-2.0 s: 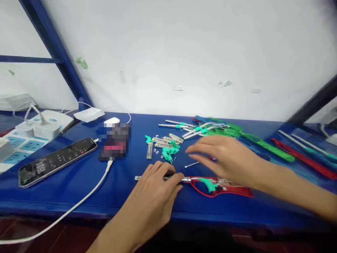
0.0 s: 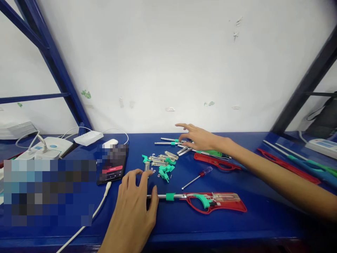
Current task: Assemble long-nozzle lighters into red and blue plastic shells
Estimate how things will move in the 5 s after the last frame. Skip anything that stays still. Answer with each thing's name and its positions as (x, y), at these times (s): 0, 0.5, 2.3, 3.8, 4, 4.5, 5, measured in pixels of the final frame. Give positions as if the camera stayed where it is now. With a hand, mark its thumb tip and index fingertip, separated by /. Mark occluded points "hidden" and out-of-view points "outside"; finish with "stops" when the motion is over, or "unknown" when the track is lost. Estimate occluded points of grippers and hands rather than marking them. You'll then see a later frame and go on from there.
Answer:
red plastic shell half: (216, 162) (216, 162) (214, 164) (214, 162) (214, 170) (210, 180) (209, 183)
left hand: (152, 187)/(153, 174) (150, 187)/(152, 186) (156, 187)/(155, 177) (186, 177)/(195, 164) (183, 179)/(194, 177) (185, 178)/(190, 203) (182, 177)/(176, 209)
right hand: (182, 144)/(180, 142) (169, 148)/(169, 151) (201, 157)/(199, 152) (231, 152)/(231, 155) (230, 160)/(231, 160) (226, 166)/(233, 185) (238, 172)/(225, 181)

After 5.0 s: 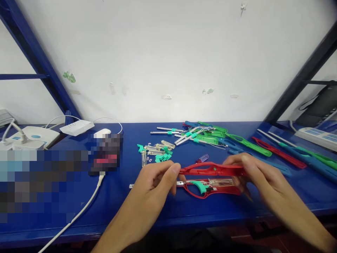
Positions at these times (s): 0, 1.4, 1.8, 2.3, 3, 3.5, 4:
red plastic shell half: (212, 169) (212, 184) (210, 184) (209, 184) (213, 189) (208, 183) (208, 186)
left hand: (181, 165)/(174, 196) (176, 179)/(180, 180) (174, 179)/(179, 181) (173, 180)/(180, 181) (169, 187)/(179, 183) (179, 190)/(185, 177) (183, 183)/(185, 189)
right hand: (238, 158)/(222, 168) (226, 191)/(217, 177) (223, 191)/(215, 177) (223, 189)/(215, 175) (227, 192)/(218, 180) (219, 190)/(215, 182) (215, 194)/(206, 184)

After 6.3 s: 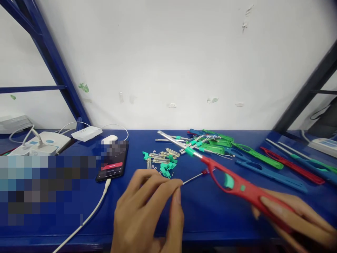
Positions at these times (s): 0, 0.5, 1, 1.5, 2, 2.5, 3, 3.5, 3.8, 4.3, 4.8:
long-nozzle lighter in red shell: hidden (226, 202) (219, 209) (213, 204) (205, 200) (204, 199) (201, 195) (199, 200) (201, 202) stops
red plastic shell half: hidden (242, 202) (233, 209) (226, 203) (217, 199) (216, 198) (214, 194) hidden hidden hidden hidden
tiny metal screw: hidden hidden hidden hidden hidden hidden hidden hidden hidden (186, 163) (228, 175)
left hand: (173, 189)/(186, 187) (180, 193)/(190, 187) (171, 214)/(187, 201) (170, 201)/(190, 195) (173, 195)/(187, 191) (175, 192)/(188, 191) (178, 196)/(187, 192) (188, 201)/(195, 200) (192, 210)/(200, 198) (195, 209)/(202, 199) (194, 206)/(204, 198)

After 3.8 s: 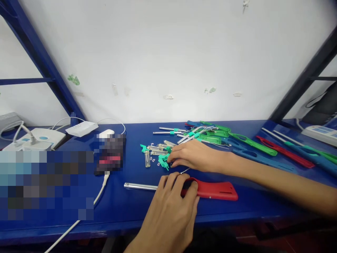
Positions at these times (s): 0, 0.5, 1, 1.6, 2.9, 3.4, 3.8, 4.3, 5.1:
tiny metal screw: hidden (183, 153) (224, 163) (222, 179) hidden (233, 192) (232, 195) (232, 179) (229, 174)
left hand: (189, 196)/(198, 185) (192, 195)/(199, 186) (191, 193)/(201, 184) (192, 193)/(201, 184) (191, 193)/(200, 184) (188, 189)/(194, 180) stops
right hand: (172, 162)/(171, 166) (185, 150)/(186, 153) (225, 166)/(225, 165) (224, 179)/(216, 170) (231, 184)/(218, 178) (236, 194)/(236, 192) (230, 192)/(237, 198) (232, 176)/(228, 175) (233, 173)/(229, 176)

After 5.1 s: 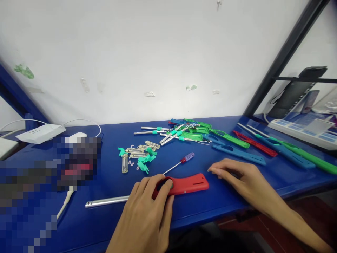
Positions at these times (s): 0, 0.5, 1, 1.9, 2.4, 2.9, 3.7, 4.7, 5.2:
tiny metal screw: (209, 171) (213, 172) (201, 177) (200, 178) (204, 180) (204, 180) (208, 185) (204, 180) (201, 177)
left hand: (165, 195)/(173, 181) (166, 196)/(174, 181) (167, 195)/(175, 180) (166, 196)/(174, 180) (166, 195)/(175, 182) (166, 197)/(177, 182) (169, 198)/(178, 185) (170, 196)/(178, 186) (171, 196)/(177, 187)
right hand: (212, 170)/(209, 173) (213, 170)/(217, 173) (199, 173)/(202, 179) (199, 176)/(201, 181) (203, 180)/(205, 184) (203, 182)/(201, 180) (205, 185)/(210, 189) (202, 175)/(206, 183) (200, 173)/(203, 180)

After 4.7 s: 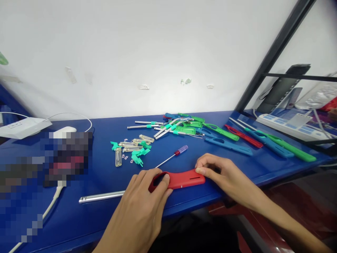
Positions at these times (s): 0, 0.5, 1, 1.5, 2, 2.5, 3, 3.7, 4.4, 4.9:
tiny metal screw: (196, 171) (194, 168) (190, 162) (193, 165) (194, 167) (193, 165) (194, 166) (194, 166) (193, 168) (195, 170)
right hand: (195, 166)/(198, 173) (192, 164)/(196, 171) (188, 157)/(193, 164) (192, 161)/(196, 167) (190, 164)/(198, 173) (190, 162)/(196, 170) (191, 163)/(196, 170) (191, 163)/(196, 170) (191, 166)/(196, 170) (195, 154)/(193, 163)

